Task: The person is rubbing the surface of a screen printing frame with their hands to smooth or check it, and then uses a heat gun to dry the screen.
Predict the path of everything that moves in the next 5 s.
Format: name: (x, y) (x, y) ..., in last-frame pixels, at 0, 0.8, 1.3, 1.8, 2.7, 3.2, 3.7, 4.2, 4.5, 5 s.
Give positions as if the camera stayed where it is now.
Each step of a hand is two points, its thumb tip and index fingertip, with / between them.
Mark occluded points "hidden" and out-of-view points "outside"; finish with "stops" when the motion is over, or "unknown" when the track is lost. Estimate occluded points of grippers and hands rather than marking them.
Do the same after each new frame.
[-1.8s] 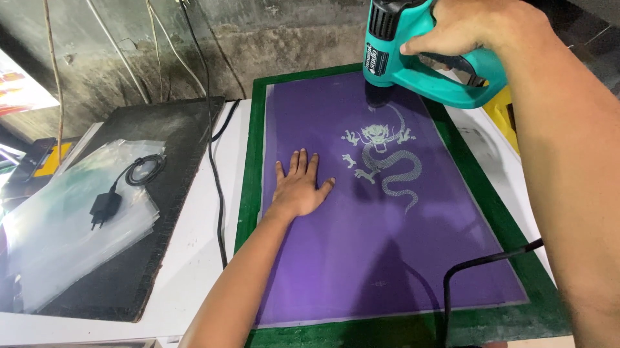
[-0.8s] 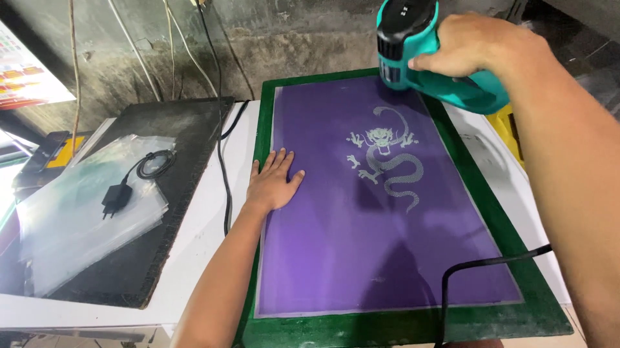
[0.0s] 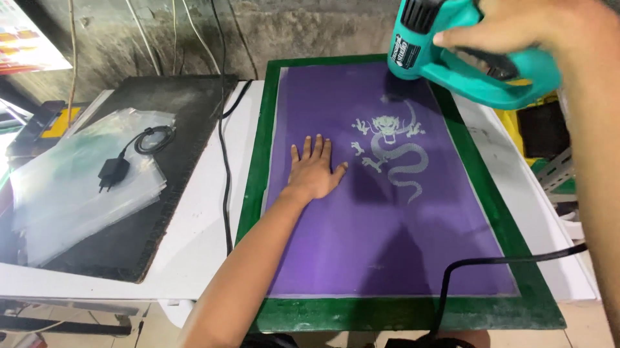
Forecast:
teal heat gun: (444, 50) (423, 74) (424, 76) (420, 87) (449, 88) (472, 94) (497, 102) (502, 109) (506, 110) (508, 104)
right hand: (437, 40)/(469, 7) (437, 58)/(455, 56) (428, 76)/(462, 81) (421, 88)/(447, 82) (550, 89)/(583, 80) unknown

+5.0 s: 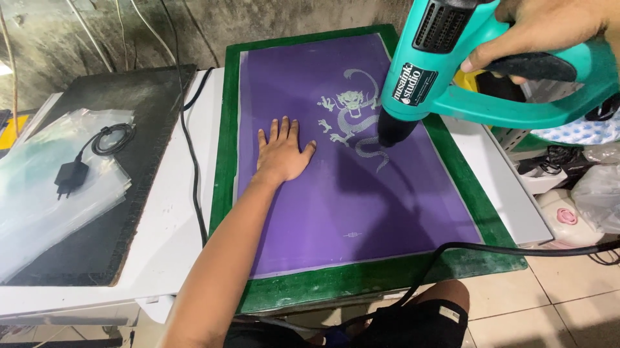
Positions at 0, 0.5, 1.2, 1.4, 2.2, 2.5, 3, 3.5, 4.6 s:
teal heat gun: (460, 70) (457, 61) (451, 53) (449, 48) (440, 40) (418, 44) (410, 39) (404, 39) (411, 37)
right hand: (464, 71)/(484, 64) (464, 62)/(484, 58) (452, 47)/(491, 39) (450, 43)/(490, 29) (435, 48)/(494, 27) (416, 39)/(458, 27) (411, 32)/(462, 24) (406, 38)/(456, 27) (409, 39)/(439, 33)

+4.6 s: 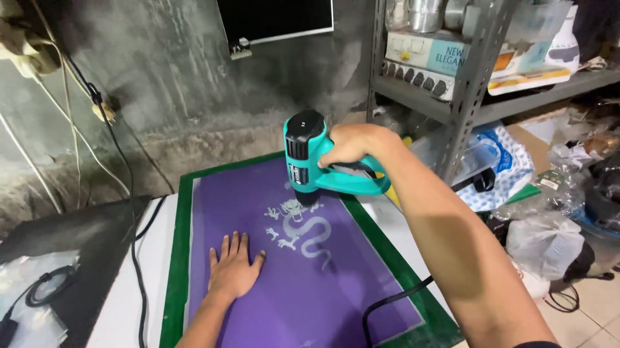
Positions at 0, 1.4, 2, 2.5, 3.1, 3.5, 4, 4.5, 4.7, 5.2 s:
teal heat gun: (320, 164) (294, 160) (299, 158) (295, 161) (304, 161) (310, 154) (295, 156) (295, 158) (295, 155) (300, 154)
right hand: (318, 166)/(338, 160) (287, 157)/(309, 154) (296, 158)/(316, 153) (291, 160)/(313, 152) (299, 161)/(326, 158) (306, 161)/(335, 159) (287, 151)/(315, 159) (286, 160)/(314, 160) (285, 157)/(314, 160) (291, 152)/(321, 158)

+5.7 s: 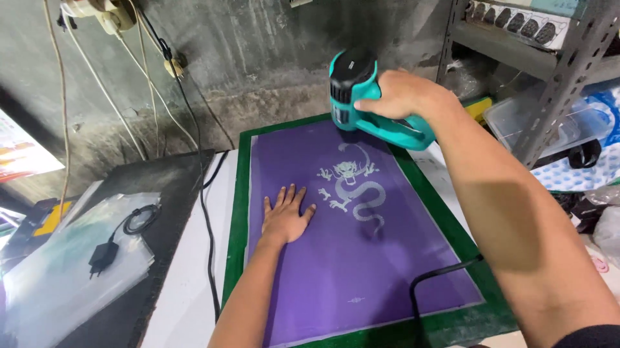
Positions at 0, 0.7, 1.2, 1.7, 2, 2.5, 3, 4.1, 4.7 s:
teal heat gun: (365, 104) (385, 117) (395, 130) (394, 138) (396, 135) (409, 119) (421, 109) (406, 132) (397, 137)
left hand: (313, 205)/(304, 191) (313, 205)/(304, 190) (313, 204)/(303, 187) (327, 210)/(309, 190) (360, 197)/(328, 178) (371, 198)/(360, 179) (401, 193)/(383, 171) (309, 196)/(298, 179) (306, 197)/(297, 180)
right hand: (351, 102)/(389, 108) (377, 113)/(421, 116) (392, 130)/(429, 127) (391, 139)/(423, 135) (394, 143)/(433, 133) (406, 121)/(439, 118) (417, 114)/(447, 107) (407, 137)/(452, 134) (393, 145)/(436, 142)

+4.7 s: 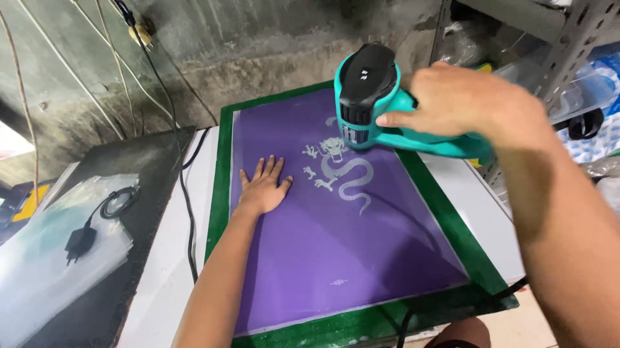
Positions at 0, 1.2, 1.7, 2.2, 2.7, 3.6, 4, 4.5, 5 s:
teal heat gun: (383, 111) (406, 135) (400, 161) (403, 189) (379, 217) (116, 270) (137, 257) (165, 258) (153, 263)
left hand: (290, 176)/(282, 158) (317, 229)/(300, 199) (316, 236)/(300, 204) (356, 204)/(362, 209) (386, 208)/(385, 200) (157, 278)/(130, 248) (151, 282)/(137, 250) (166, 281)/(163, 249) (323, 278)/(307, 234)
right hand: (378, 121)/(426, 116) (425, 125)/(409, 146) (409, 163)/(404, 161) (394, 178)/(393, 167) (375, 234)/(407, 181) (256, 252)/(263, 207) (264, 257)/(274, 211) (347, 259)/(356, 221) (397, 251)/(412, 220)

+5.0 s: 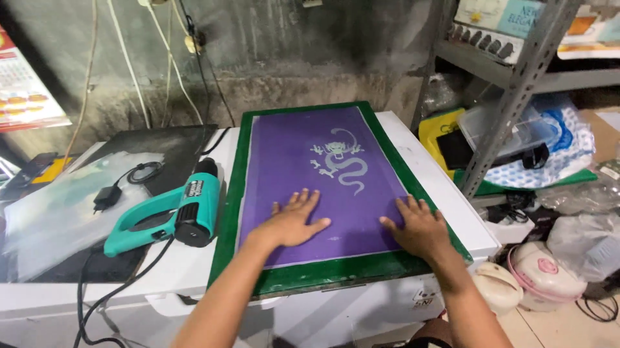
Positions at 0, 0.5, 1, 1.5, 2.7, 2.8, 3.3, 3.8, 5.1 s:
green screen printing frame with purple dragon mesh: (322, 179) (322, 179) (323, 177) (324, 193) (328, 199) stops
left hand: (326, 220)/(315, 194) (334, 239)/(327, 217) (316, 244)/(308, 221) (322, 273)/(311, 242) (342, 246)/(345, 242) (335, 224)/(338, 217) (336, 202)/(337, 185) (339, 204)/(338, 186) (339, 210)/(338, 188)
right hand: (383, 219)/(396, 200) (394, 221)/(405, 204) (396, 228)/(406, 210) (404, 252)/(416, 225) (392, 235)/(382, 222) (381, 226)/(372, 206) (360, 215)/(351, 200) (364, 208)/(364, 183) (372, 215)/(362, 188)

